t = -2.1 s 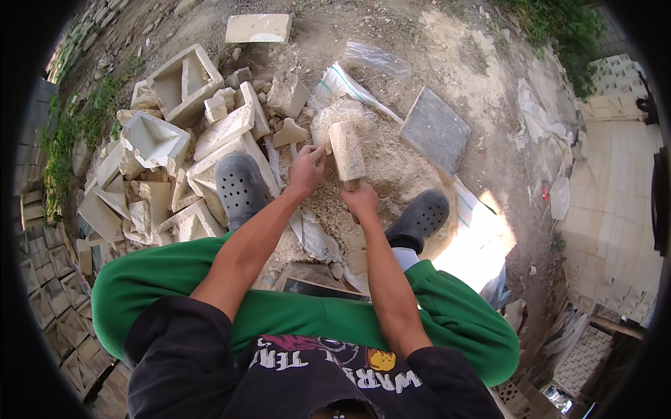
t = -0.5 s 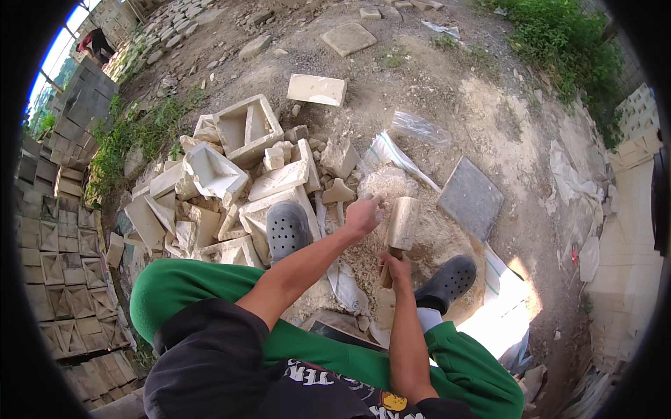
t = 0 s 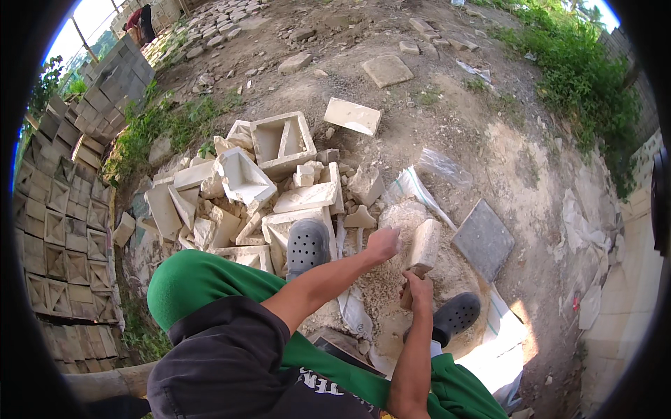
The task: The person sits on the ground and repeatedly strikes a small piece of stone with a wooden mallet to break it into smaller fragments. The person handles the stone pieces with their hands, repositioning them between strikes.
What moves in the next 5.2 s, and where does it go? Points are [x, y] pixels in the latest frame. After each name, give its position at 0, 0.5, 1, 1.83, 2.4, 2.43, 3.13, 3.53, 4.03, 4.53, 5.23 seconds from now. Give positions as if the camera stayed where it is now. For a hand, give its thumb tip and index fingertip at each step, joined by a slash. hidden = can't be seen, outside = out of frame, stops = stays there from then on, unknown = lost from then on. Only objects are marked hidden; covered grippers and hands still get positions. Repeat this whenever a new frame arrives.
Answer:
wooden mallet: [423, 252] [413, 258] [423, 243] [409, 251] [408, 258] [409, 257] [405, 252] [404, 245] [413, 247] [411, 254] [410, 255]
small stone piece: [399, 236] [399, 237] [385, 234] [388, 239] hidden hidden hidden hidden hidden hidden hidden
left hand: [401, 243]/[397, 237] [393, 242]/[395, 236] [386, 236]/[387, 231] [387, 244]/[388, 240] [364, 242]/[361, 240] [360, 243]/[357, 242] [326, 290]/[324, 290] [326, 289]/[326, 289] [332, 287]/[333, 285] [280, 295]/[279, 297] [315, 276]/[306, 277]
right hand: [405, 272]/[408, 277] [399, 280]/[401, 285] [400, 263]/[407, 262] [395, 276]/[398, 282] [393, 279]/[393, 286] [392, 278]/[392, 285] [385, 274]/[385, 280] [389, 271]/[392, 274] [397, 276]/[400, 277] [394, 279]/[397, 283] [390, 279]/[391, 285]

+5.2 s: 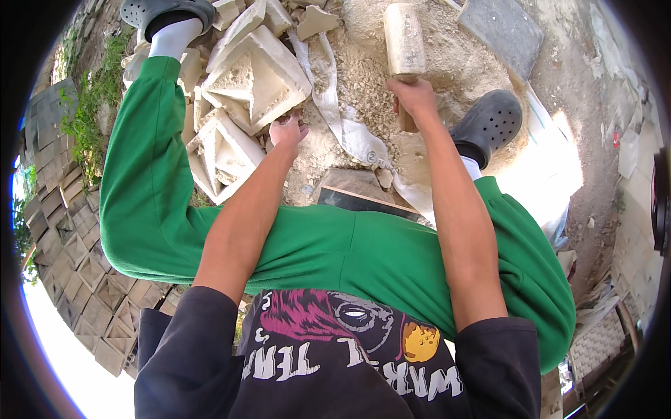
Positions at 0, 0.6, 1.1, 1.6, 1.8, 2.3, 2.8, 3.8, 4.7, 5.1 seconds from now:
wooden mallet: [405, 47] [407, 47] [410, 48] [436, 54] [439, 46] [425, 10] [428, 0] [411, 39] [426, 50] [426, 49]
small stone piece: hidden [298, 124] [294, 120] [336, 97] [372, 44] hidden hidden hidden hidden hidden
left hand: [300, 113]/[292, 119] [308, 126]/[304, 125] [315, 125]/[311, 120] [347, 97]/[344, 93] [382, 47]/[379, 43] [330, 34]/[325, 26] [324, 32]/[306, 16] [324, 42]/[314, 25] [375, 70]/[369, 64] [342, 61]/[340, 58]
right hand: [389, 83]/[393, 91] [393, 86]/[399, 93] [396, 84]/[401, 92] [413, 82]/[414, 86] [416, 77]/[417, 82] [401, 49]/[408, 52] [403, 42]/[409, 49] [392, 76]/[405, 77] [410, 83]/[414, 90] [409, 82]/[410, 91]

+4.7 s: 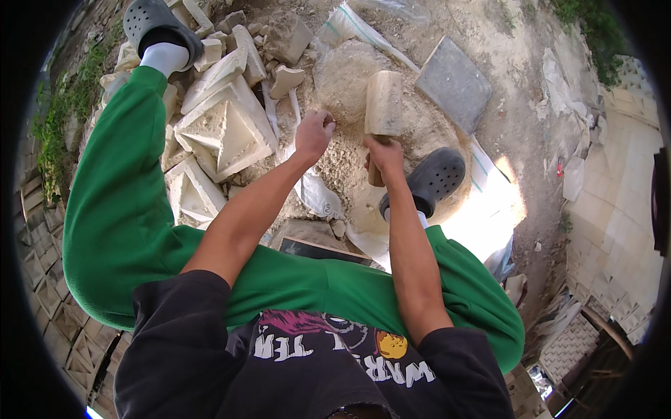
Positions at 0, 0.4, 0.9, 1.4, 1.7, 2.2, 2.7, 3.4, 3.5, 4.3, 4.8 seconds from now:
wooden mallet: [383, 110] [383, 109] [381, 109] [382, 107] [381, 109] [383, 99] [362, 95] [362, 103] [368, 101] [387, 103] [358, 102]
left hand: [334, 126]/[329, 120] [305, 116]/[303, 113] [306, 128]/[307, 127] [308, 127]/[307, 131] [313, 122]/[311, 121] [335, 90]/[338, 78] [307, 74]/[305, 61] [311, 104]/[310, 95] [316, 120]/[314, 115] [327, 84]/[322, 75] [295, 83]/[278, 63]
right hand: [366, 141]/[369, 147] [365, 140]/[365, 148] [363, 140]/[364, 147] [363, 140]/[365, 145] [363, 142]/[366, 148] [364, 134]/[366, 138] [351, 130]/[356, 136] [350, 136]/[354, 142] [354, 136]/[358, 142] [370, 134]/[371, 139] [349, 127]/[355, 129]

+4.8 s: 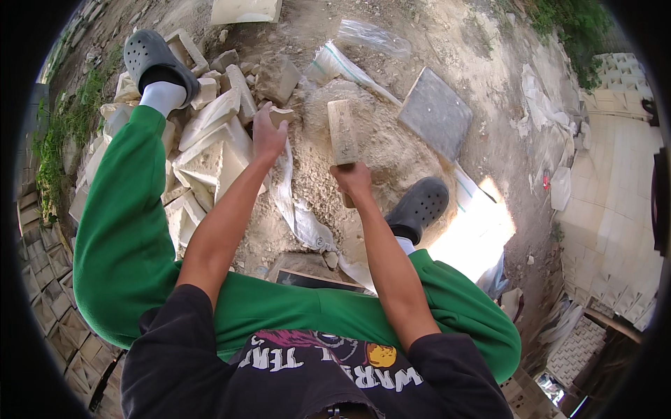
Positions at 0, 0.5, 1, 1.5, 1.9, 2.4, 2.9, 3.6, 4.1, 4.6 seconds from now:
wooden mallet: [343, 138] [346, 140] [356, 138] [353, 138] [367, 137] [386, 125] [347, 120] [347, 128] [348, 135] [351, 127]
left hand: [283, 123]/[266, 103] [299, 136]/[295, 124] [316, 182]/[317, 176] [323, 202]/[328, 188] [324, 191]/[323, 184] [323, 120]/[322, 108] [299, 144]/[297, 138] [303, 146]/[300, 137] [305, 144]/[300, 133] [312, 136]/[300, 116]
right hand: [336, 163]/[341, 165] [336, 169]/[341, 173] [346, 173]/[348, 178] [342, 173]/[344, 177] [353, 169]/[355, 174] [368, 158]/[367, 163] [338, 156]/[342, 162] [335, 160]/[345, 161] [342, 163]/[349, 169] [348, 165]/[354, 170]

